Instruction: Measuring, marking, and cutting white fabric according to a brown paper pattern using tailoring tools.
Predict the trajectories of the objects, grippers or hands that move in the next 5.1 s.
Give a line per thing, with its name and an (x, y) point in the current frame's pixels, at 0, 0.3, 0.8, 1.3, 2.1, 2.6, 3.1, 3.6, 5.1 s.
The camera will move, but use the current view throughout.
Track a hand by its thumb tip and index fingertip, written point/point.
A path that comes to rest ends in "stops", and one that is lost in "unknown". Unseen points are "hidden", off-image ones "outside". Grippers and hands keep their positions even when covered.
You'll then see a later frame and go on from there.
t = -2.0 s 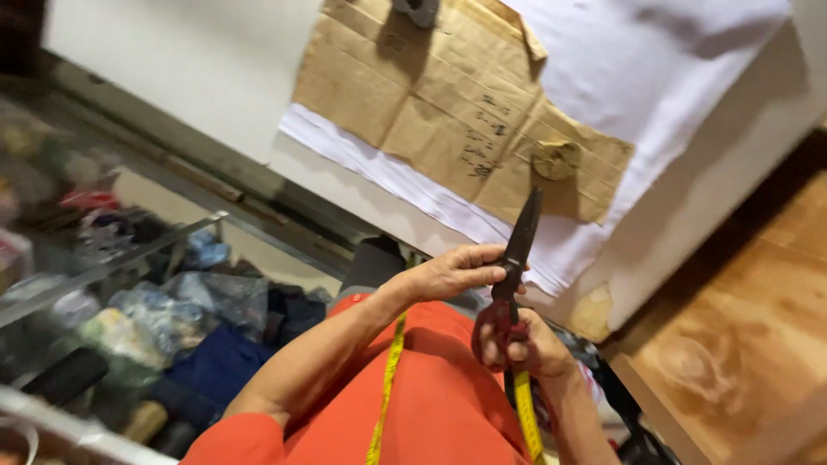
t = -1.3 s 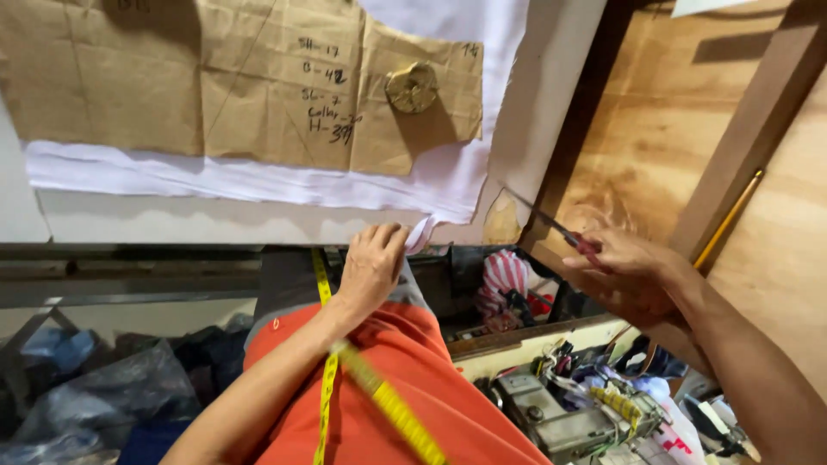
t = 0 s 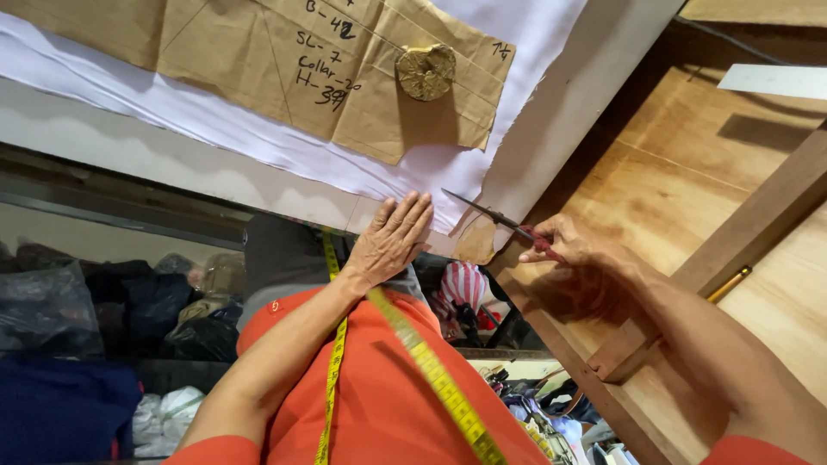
red-handled tailoring scissors: (508, 223) (503, 220) (504, 216) (495, 212) (479, 206) (473, 204) (471, 203) (471, 202) (488, 207)
left hand: (427, 239)/(437, 206) (428, 240)/(437, 207) (429, 240)/(438, 206) (429, 242)/(438, 207) (429, 241)/(437, 207) (431, 240)/(436, 207) (431, 240)/(437, 206) (429, 238)/(437, 206) (436, 213)/(433, 207)
right hand: (526, 260)/(543, 256) (517, 261)/(535, 255) (512, 255)/(532, 248) (509, 251)/(529, 245) (489, 243)/(511, 237) (483, 241)/(506, 235) (484, 238)/(508, 232) (483, 239)/(509, 231) (507, 252)/(534, 245)

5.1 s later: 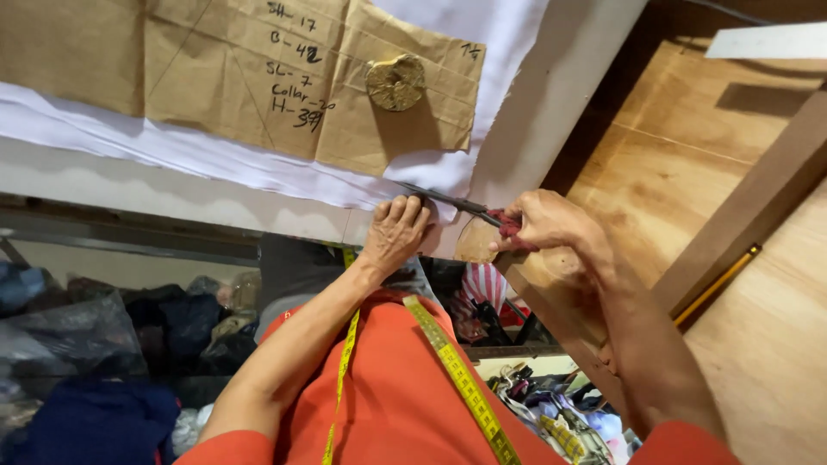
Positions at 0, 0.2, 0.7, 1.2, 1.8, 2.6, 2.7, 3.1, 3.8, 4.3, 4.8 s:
red-handled tailoring scissors: (473, 209) (488, 227) (471, 267) (373, 256) (367, 226) (369, 220) (371, 218) (365, 209) (371, 205) (368, 199) (362, 189)
white fabric edge strip: (438, 213) (442, 222) (379, 215) (353, 192) (367, 196) (406, 187) (417, 188) (440, 185) (515, 198) stops
left hand: (426, 219)/(423, 214) (424, 211)/(426, 213) (361, 209)/(367, 197) (326, 167)/(335, 161) (325, 159)/(349, 156) (337, 134)/(364, 132) (344, 128)/(373, 124) (360, 117)/(392, 112) (438, 132)/(454, 135) (456, 134)/(481, 139) (467, 135)/(482, 139)
right hand: (495, 252)/(523, 243) (505, 266)/(532, 263) (468, 312)/(483, 311) (354, 293)/(365, 302) (334, 261)/(351, 276) (339, 247)/(352, 273) (340, 247)/(351, 274) (333, 233)/(339, 260) (317, 234)/(329, 268) (322, 220)/(321, 259) (315, 199)/(318, 241)

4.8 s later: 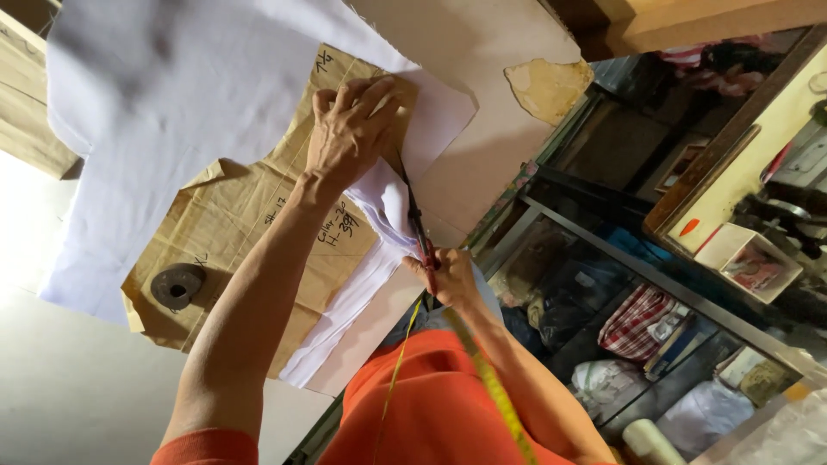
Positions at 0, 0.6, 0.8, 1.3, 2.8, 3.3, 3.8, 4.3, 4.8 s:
red-handled tailoring scissors: (416, 220) (405, 221) (401, 218) (396, 206) (394, 182) (394, 174) (396, 165) (400, 158) (412, 159)
right hand: (405, 262)/(438, 278) (384, 253)/(407, 287) (377, 254)/(395, 279) (366, 241)/(381, 272) (358, 214)/(374, 244) (357, 207)/(368, 233) (364, 196)/(374, 222) (371, 193)/(382, 217) (390, 191)/(396, 217)

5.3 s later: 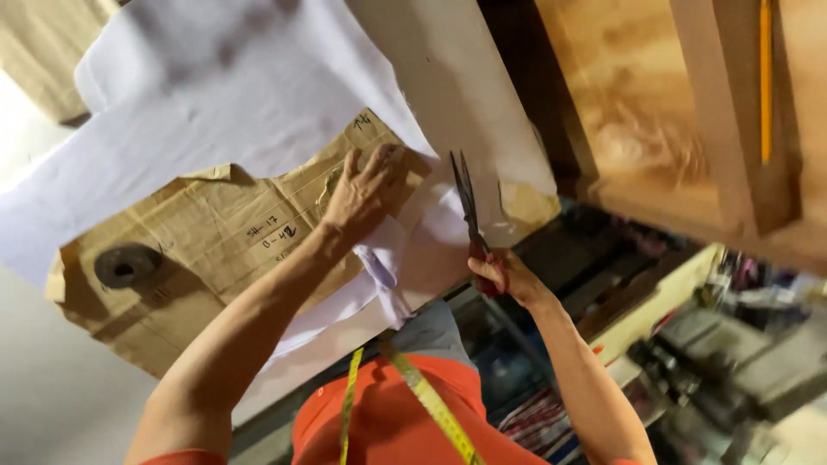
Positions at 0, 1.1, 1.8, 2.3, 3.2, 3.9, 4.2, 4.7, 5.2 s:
red-handled tailoring scissors: (472, 222) (463, 198) (466, 198) (456, 191) (448, 183) (442, 182) (436, 177) (428, 168) (425, 164)
left hand: (393, 179)/(408, 162) (392, 187)/(381, 146) (393, 189)/(381, 147) (393, 189)/(375, 143) (397, 185)/(381, 137) (391, 190)/(371, 144) stops
right hand: (465, 258)/(478, 281) (475, 240)/(500, 240) (475, 238)/(500, 237) (464, 233)/(492, 233) (454, 227)/(481, 225) (450, 224)/(477, 226) (444, 221)/(472, 222) (438, 213)/(468, 216) (436, 208)/(465, 211)

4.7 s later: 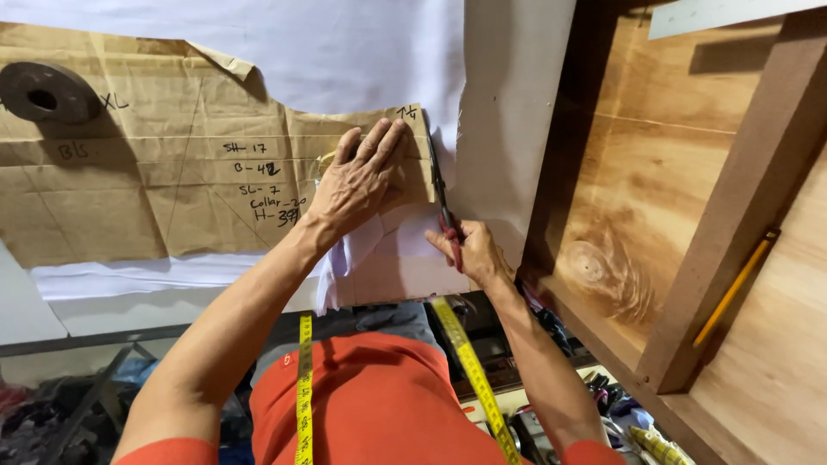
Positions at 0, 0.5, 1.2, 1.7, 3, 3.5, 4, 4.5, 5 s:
red-handled tailoring scissors: (441, 191) (438, 185) (442, 177) (438, 164) (485, 87) (487, 81) (480, 84) (476, 89) (471, 89)
left hand: (395, 193)/(405, 139) (395, 193)/(405, 137) (391, 182)/(402, 142) (391, 179)/(402, 136) (406, 189)/(397, 137) (419, 186)/(398, 136) (403, 179)/(407, 141) (407, 179)/(407, 142) (355, 165)/(357, 145)
right hand: (426, 236)/(450, 254) (424, 229)/(448, 247) (429, 218)/(450, 230) (420, 209)/(442, 222) (529, 118)/(560, 78) (531, 106)/(558, 88) (533, 110)/(555, 84) (524, 117)/(545, 93) (515, 117)/(540, 93)

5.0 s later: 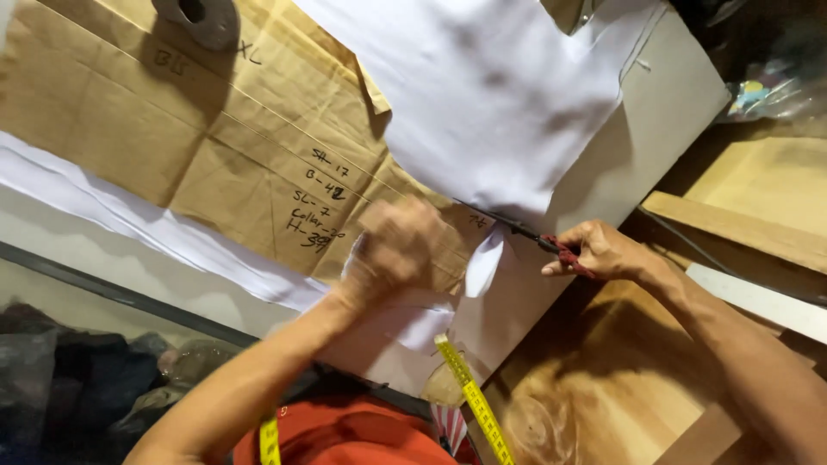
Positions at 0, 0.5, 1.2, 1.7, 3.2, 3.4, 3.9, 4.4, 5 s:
red-handled tailoring scissors: (525, 231) (525, 233) (520, 231) (507, 226) (496, 225) (489, 222) (477, 219) (466, 215) (458, 213)
left hand: (419, 240)/(433, 226) (377, 132)/(382, 92) (386, 146)/(389, 86) (385, 148)/(387, 86) (386, 146)/(389, 86) (387, 145)/(389, 86) (384, 143)/(390, 86) (373, 144)/(388, 87) (371, 146)/(386, 86)
right hand: (549, 274)/(578, 268) (542, 275)/(579, 259) (539, 273)/(577, 255) (524, 270)/(563, 257) (508, 266)/(548, 256) (499, 266)/(542, 252) (489, 264)/(531, 255) (479, 264)/(521, 258) (469, 261)/(507, 257)

